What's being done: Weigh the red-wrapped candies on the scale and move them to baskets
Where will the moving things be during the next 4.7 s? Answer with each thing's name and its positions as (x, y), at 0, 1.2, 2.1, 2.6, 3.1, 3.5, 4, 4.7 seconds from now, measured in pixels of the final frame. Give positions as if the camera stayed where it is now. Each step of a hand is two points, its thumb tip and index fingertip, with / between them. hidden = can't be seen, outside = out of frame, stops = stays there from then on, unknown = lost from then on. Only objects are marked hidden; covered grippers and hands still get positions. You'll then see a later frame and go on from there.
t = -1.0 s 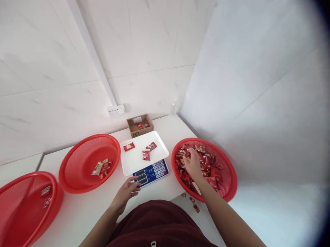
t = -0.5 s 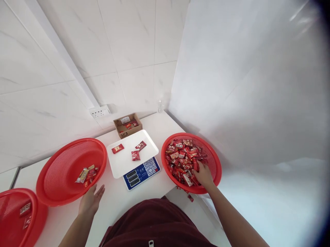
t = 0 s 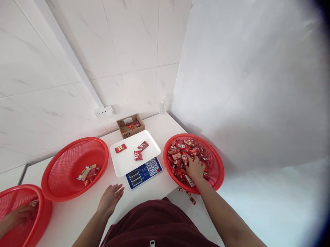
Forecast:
handful of red candies: hidden (197, 161) (132, 182) (130, 181) (122, 191) (126, 191) (129, 190) (130, 191)
red patterned candy: hidden hidden (146, 169) (151, 155) (146, 157) stops
left hand: (117, 185)/(115, 182) (135, 185)/(134, 183) (130, 173)/(131, 172) (128, 172)/(130, 172) (123, 185)/(123, 183) (129, 185)/(129, 183) (132, 184)/(132, 182) (132, 185)/(132, 183)
right hand: (187, 163)/(187, 155) (190, 160)/(193, 156) (138, 174)/(139, 169) (142, 158)/(146, 154) (152, 163)/(153, 162) (170, 168)/(167, 163) (174, 168)/(174, 162) (174, 169)/(173, 166)

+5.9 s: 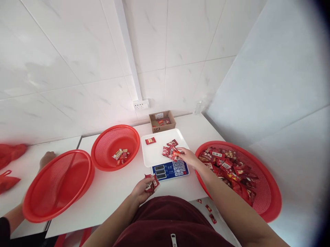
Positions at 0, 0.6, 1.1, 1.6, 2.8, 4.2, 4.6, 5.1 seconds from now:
red plastic basket: (115, 148) (115, 148) (115, 148) (115, 148) (115, 148) (117, 165) (87, 200) (55, 191)
red plastic basket: (59, 185) (59, 185) (59, 185) (59, 185) (59, 185) (51, 187) (68, 154) (105, 145)
red candy with yellow label: (150, 141) (150, 141) (152, 141) (162, 147) stops
handful of red candies: (152, 184) (146, 185) (141, 184) (146, 185) (171, 195) (230, 193) (227, 191) (224, 190)
small orange-red candy: (177, 151) (169, 141) hidden hidden hidden hidden hidden hidden
left hand: (154, 179)/(155, 176) (147, 179)/(148, 178) (144, 179)/(144, 177) (149, 179)/(149, 177) (173, 183)/(175, 180) (94, 166)/(85, 156) (75, 173)/(83, 160) (84, 169)/(96, 158)
right hand: (178, 154)/(175, 149) (168, 136)/(163, 141) (152, 146)/(149, 145) (179, 151)/(174, 147) (172, 186)/(171, 187) (219, 184)/(229, 186) (216, 184)/(225, 186) (214, 183)/(223, 185)

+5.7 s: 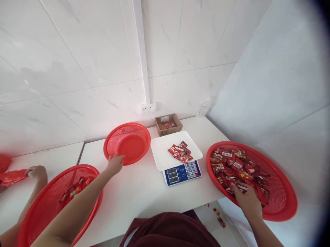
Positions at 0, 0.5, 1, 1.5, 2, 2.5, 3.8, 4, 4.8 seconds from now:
red plastic basket: (127, 143) (141, 142) stops
dark red wrapped candy: (183, 145) (183, 145) (183, 145) (183, 145) (183, 144) (164, 143) hidden hidden hidden
red and white wrapped candy: (177, 153) (177, 151) (169, 152) (154, 155) (138, 158) stops
handful of red candies: (241, 188) (235, 183) (234, 184) (234, 184) (234, 184) (234, 184) (202, 178) (206, 181) (198, 188)
red patterned candy: (186, 158) (186, 158) (186, 158) (186, 158) (188, 152) hidden hidden hidden hidden
red candy with white logo: hidden hidden hidden hidden hidden hidden (188, 171) (172, 155) (169, 146)
left hand: (121, 161)/(126, 157) (184, 152)/(180, 146) (171, 155)/(172, 149) (151, 140)/(147, 134) (193, 154)/(189, 147) (164, 143)/(167, 142) (194, 169)/(192, 174) (176, 149)/(173, 149) (181, 157)/(176, 155)
right hand: (232, 182)/(238, 184) (228, 181)/(231, 181) (227, 181)/(230, 180) (228, 181)/(229, 180) (228, 180)/(229, 180) (228, 180)/(229, 180) (198, 169)/(196, 172) (204, 169)/(201, 173) (195, 178)/(192, 172)

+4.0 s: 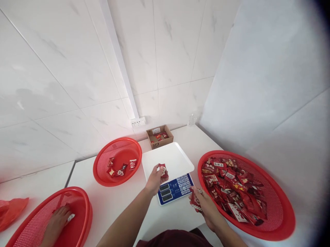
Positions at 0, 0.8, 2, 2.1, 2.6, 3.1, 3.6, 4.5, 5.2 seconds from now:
handful of red candies: (196, 200) (188, 209) hidden hidden hidden hidden hidden hidden hidden
red candy with white logo: (162, 171) (159, 161) stops
small orange candy: hidden (187, 209) (173, 172) stops
orange-red wrapped candy: hidden hidden hidden hidden hidden hidden (228, 183) (174, 174) (174, 155)
bunch of flat red candy packets: hidden hidden hidden hidden hidden (216, 178) (222, 189) (167, 191) (152, 194)
left hand: (163, 165)/(162, 164) (169, 173)/(166, 170) (138, 184)/(137, 178) (143, 184)/(143, 178) (163, 193)/(165, 188) (166, 193)/(168, 189) (173, 197)/(175, 191) (169, 192)/(168, 189) (153, 192)/(153, 191)
right hand: (192, 186)/(191, 190) (183, 197)/(182, 189) (221, 191)/(222, 181) unknown

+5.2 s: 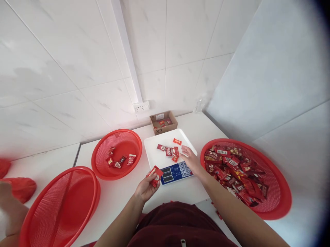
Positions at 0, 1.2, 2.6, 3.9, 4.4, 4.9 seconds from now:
bunch of flat red candy packets: (155, 176) (159, 183) (174, 183) (174, 179) (172, 179) (167, 172)
red candy packet with white print: hidden hidden hidden (249, 169) (240, 164) (230, 168)
left hand: (156, 174)/(156, 173) (160, 177)/(160, 174) (172, 179)/(173, 178) (172, 175)/(174, 174) (171, 176)/(172, 175) (166, 169)/(167, 167)
right hand: (180, 153)/(180, 147) (171, 167)/(170, 163) (242, 187)/(246, 176) (241, 170)/(242, 164) (239, 166)/(242, 159) (228, 171)/(229, 165)

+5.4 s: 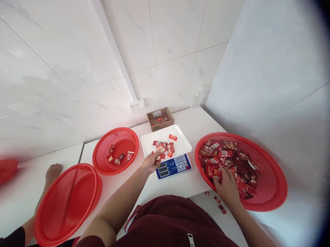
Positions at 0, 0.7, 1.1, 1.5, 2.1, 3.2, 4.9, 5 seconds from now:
red plastic basket: (68, 204) (68, 204) (68, 204) (68, 204) (68, 204) (68, 204) hidden (76, 164)
red plastic basket: (115, 151) (115, 151) (115, 151) (115, 151) (115, 151) (115, 151) hidden (103, 203)
red and white wrapped candy: (129, 156) (129, 156) (129, 156) (129, 156) (129, 156) (129, 156) hidden (101, 218)
small orange candy: (170, 154) (170, 154) (170, 154) (170, 153) (161, 172) (162, 177) hidden hidden
bunch of flat red candy packets: (159, 154) (155, 184) (152, 180) (156, 177) (161, 174) (159, 178) hidden hidden
left hand: (160, 149)/(160, 151) (154, 179)/(153, 177) (158, 172)/(157, 173) (171, 155)/(170, 150) (164, 164)/(164, 160) (158, 166)/(164, 170) unknown
right hand: (215, 175)/(218, 164) (214, 176)/(213, 169) (215, 176)/(213, 169) (215, 176)/(213, 170) (215, 176)/(213, 170) (197, 176)/(196, 168) (205, 177)/(204, 174) (205, 178)/(204, 175)

